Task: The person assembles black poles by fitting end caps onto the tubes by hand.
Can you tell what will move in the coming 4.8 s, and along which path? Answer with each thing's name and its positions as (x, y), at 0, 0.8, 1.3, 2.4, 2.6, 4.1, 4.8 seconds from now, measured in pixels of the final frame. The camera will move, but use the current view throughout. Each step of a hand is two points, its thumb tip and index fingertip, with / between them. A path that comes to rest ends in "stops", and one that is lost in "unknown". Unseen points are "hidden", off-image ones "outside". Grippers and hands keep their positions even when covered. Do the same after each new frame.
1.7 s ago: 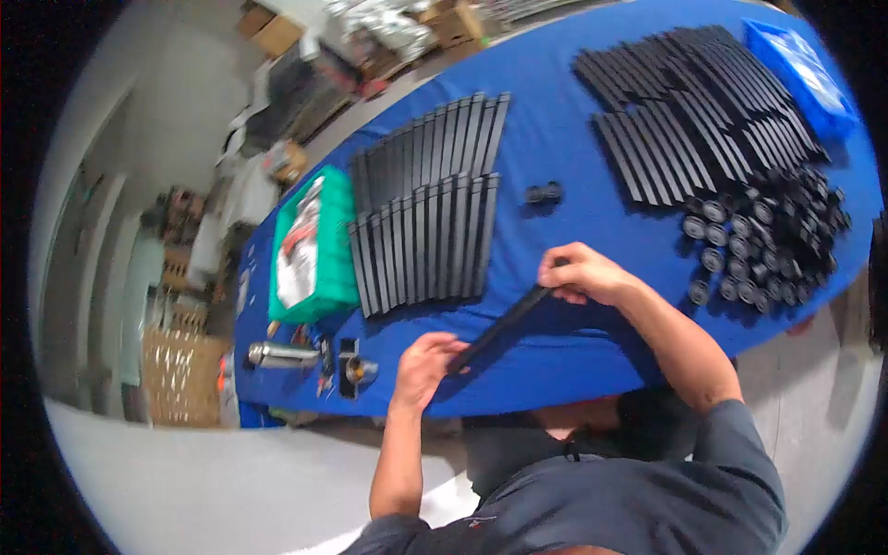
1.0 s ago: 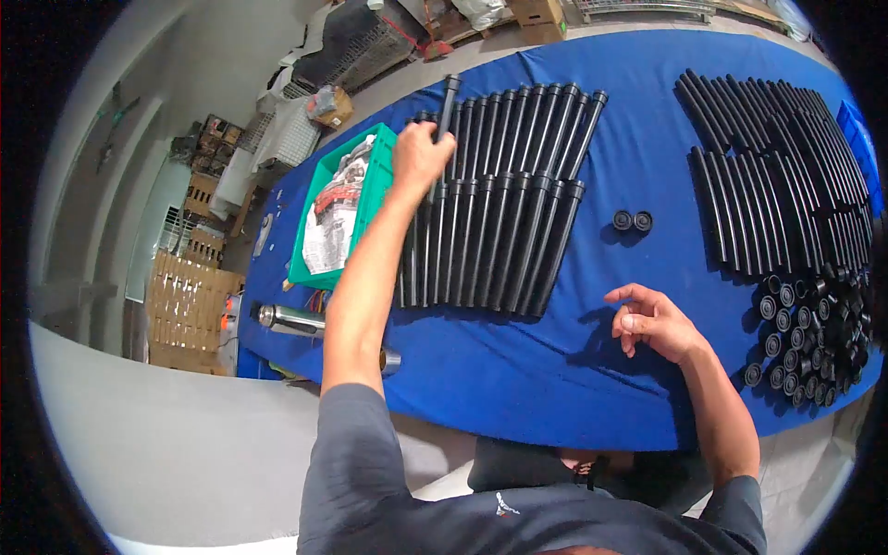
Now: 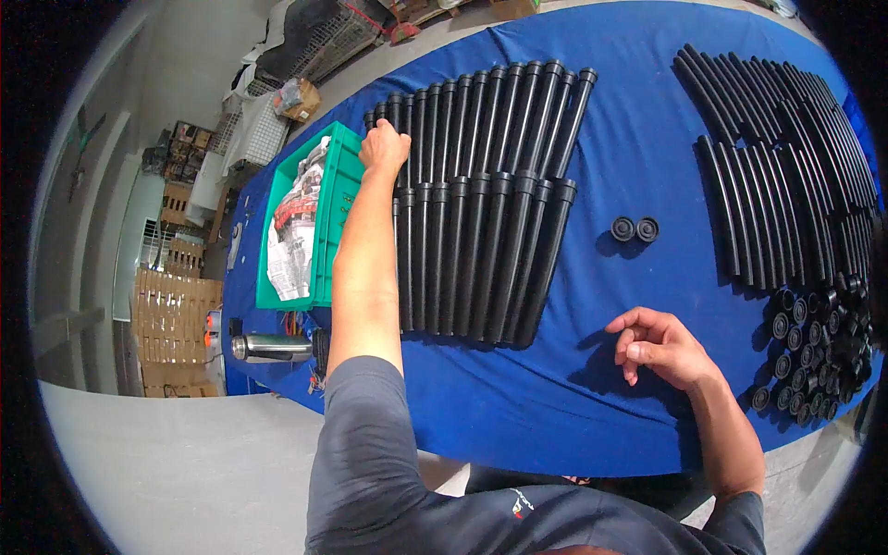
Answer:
black tube: (723, 205) (723, 205) (723, 204) (500, 376) (490, 385) (515, 408) (524, 382)
left hand: (399, 136)/(384, 130) (517, 136)/(494, 126) (717, 265)/(753, 234) (546, 390)/(523, 377) (526, 393)/(506, 385) (522, 434)/(534, 406) (479, 374)/(492, 376)
right hand: (626, 348)/(612, 330) (621, 376)/(616, 374) (610, 421)/(614, 415) (611, 411)/(610, 407) (613, 408)/(613, 405) (619, 400)/(606, 390) (606, 409)/(583, 371)

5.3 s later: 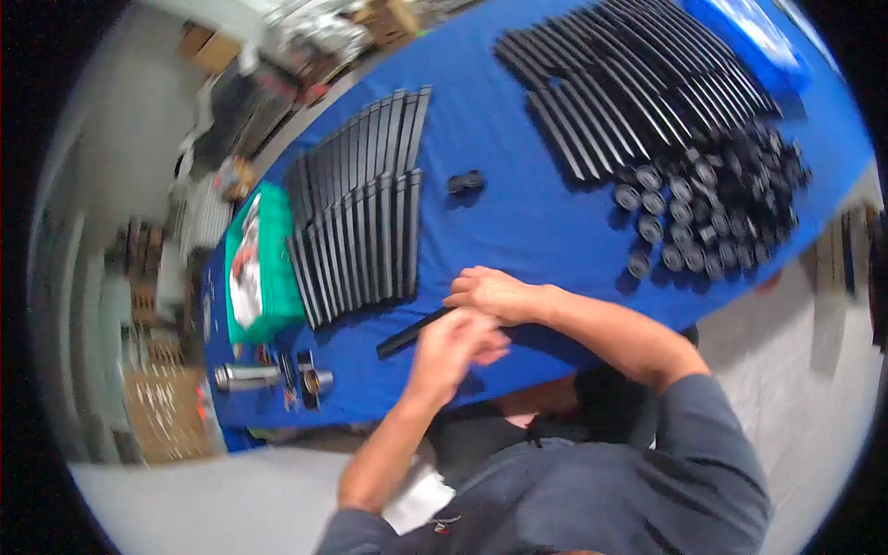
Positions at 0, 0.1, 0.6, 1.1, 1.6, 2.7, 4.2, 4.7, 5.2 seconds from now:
round black end cap: (457, 185) (457, 185) (457, 185) (457, 185) (457, 185) (454, 237) stops
left hand: (484, 316)/(495, 327) (636, 367)/(631, 350) (762, 505)/(768, 485) (769, 497)/(774, 477) (787, 430)/(785, 411) (458, 248)/(453, 214) (404, 348)/(405, 319) (407, 350)/(405, 320) (411, 352)/(407, 321)
right hand: (468, 319)/(454, 308) (469, 317)/(448, 305) (465, 316)/(447, 305) (465, 317)/(446, 305) (468, 316)/(449, 304) (470, 316)/(467, 305) (453, 329)/(435, 313) (452, 330)/(449, 315) (450, 334)/(444, 313)

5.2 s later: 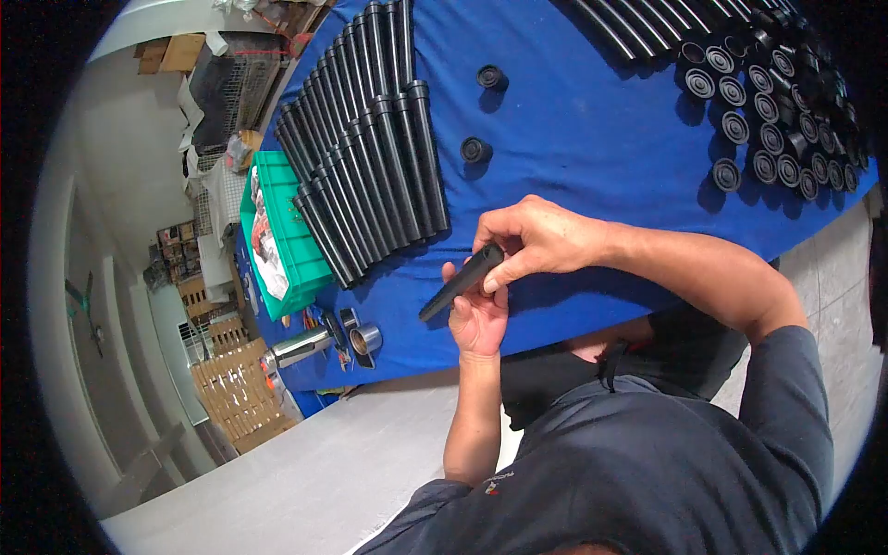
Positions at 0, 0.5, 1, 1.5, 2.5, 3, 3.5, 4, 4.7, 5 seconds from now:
black tube: (459, 284) (422, 250) (433, 184) (459, 234) (430, 280) (428, 282) (433, 279) (443, 266) stops
round black end cap: (473, 150) (473, 150) (480, 141) (506, 168) (491, 235) (484, 245) (495, 243) (505, 228) stops
left hand: (452, 305)/(442, 267) (418, 257)/(438, 228) (444, 182)/(469, 180) (486, 241)/(497, 226) (446, 271)/(437, 254) (449, 271)/(441, 254) (446, 269)/(449, 252) (426, 280)/(423, 259) (431, 280)/(426, 263) (430, 278)/(429, 257)
right hand: (494, 285)/(482, 256) (487, 160)/(515, 186) (505, 171)/(489, 117) (502, 196)/(494, 153) (497, 253)/(484, 226) (494, 260)/(476, 233) (491, 268)/(478, 239) (495, 252)/(492, 226) stops

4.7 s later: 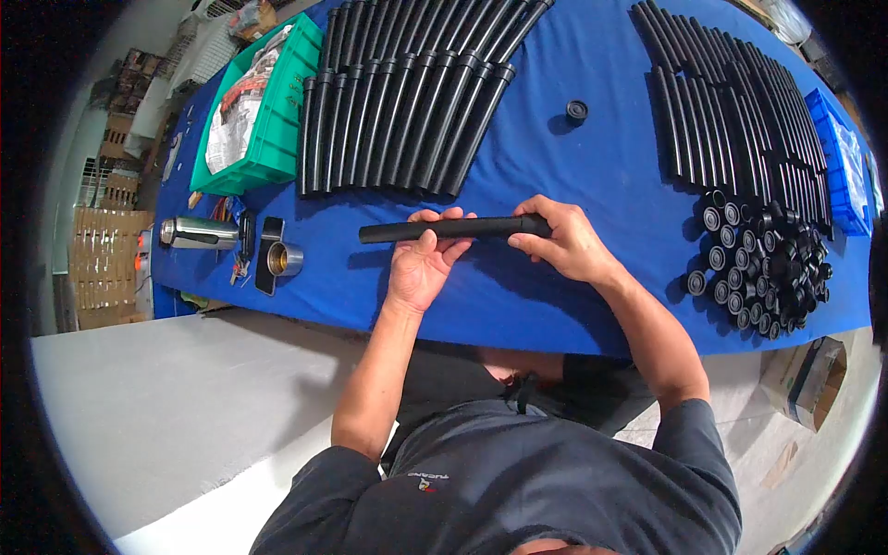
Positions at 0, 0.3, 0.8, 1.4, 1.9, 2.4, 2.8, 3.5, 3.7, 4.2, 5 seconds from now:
round black end cap: (536, 225) (536, 224) (536, 228) (533, 226) (524, 241) (521, 240) (522, 242) (523, 247) (523, 249) hidden hidden
right hand: (513, 241)/(518, 219) (516, 243)/(522, 217) (511, 242)/(516, 224) (509, 238)/(517, 214) (504, 254)/(511, 228) (510, 256)/(511, 232) (504, 262)/(509, 235) (506, 264)/(513, 238) (510, 262)/(514, 238) (503, 262)/(507, 237) (510, 256)/(517, 233)

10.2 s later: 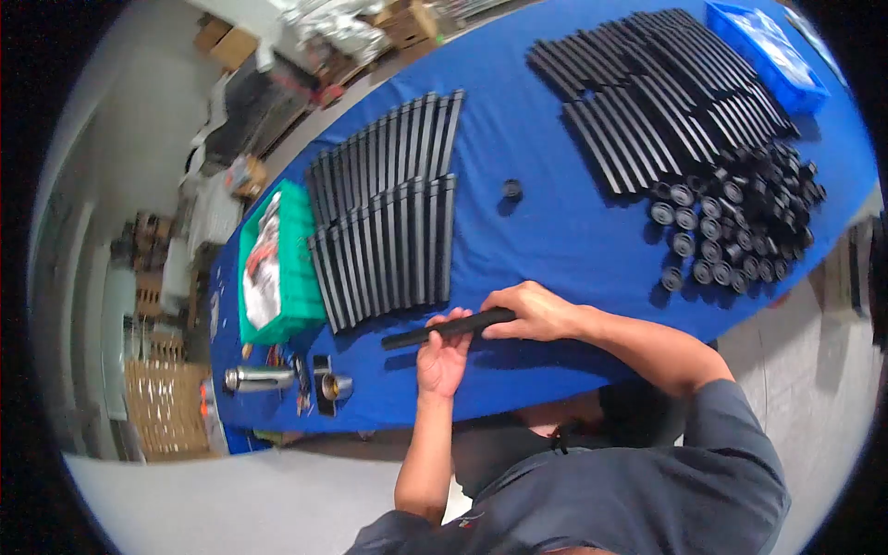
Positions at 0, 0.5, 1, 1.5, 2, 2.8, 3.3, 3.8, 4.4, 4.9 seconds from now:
black tube: (448, 327) (448, 329) (452, 327) (458, 315) (469, 318) (332, 175) (325, 183) (358, 174) hidden hidden
round black end cap: (504, 316) (496, 317) (501, 313) (512, 291) (517, 287) (328, 144) (322, 157) hidden hidden hidden
left hand: (431, 335)/(440, 318) (428, 334)/(438, 317) (428, 334)/(441, 315) (483, 357)/(477, 344) (449, 347)/(443, 324) (337, 172)/(326, 165) (340, 177)/(328, 172) (378, 149)/(366, 136) (624, 183)/(624, 156) (583, 162)/(571, 135)
right hand: (495, 334)/(489, 317) (493, 334)/(489, 312) (494, 328)/(490, 311) (495, 308)/(490, 299) (500, 308)/(487, 291) (500, 274)/(491, 261) (500, 276)/(492, 267) (500, 293)/(499, 296) (508, 302)/(505, 301) (533, 354)/(525, 345)

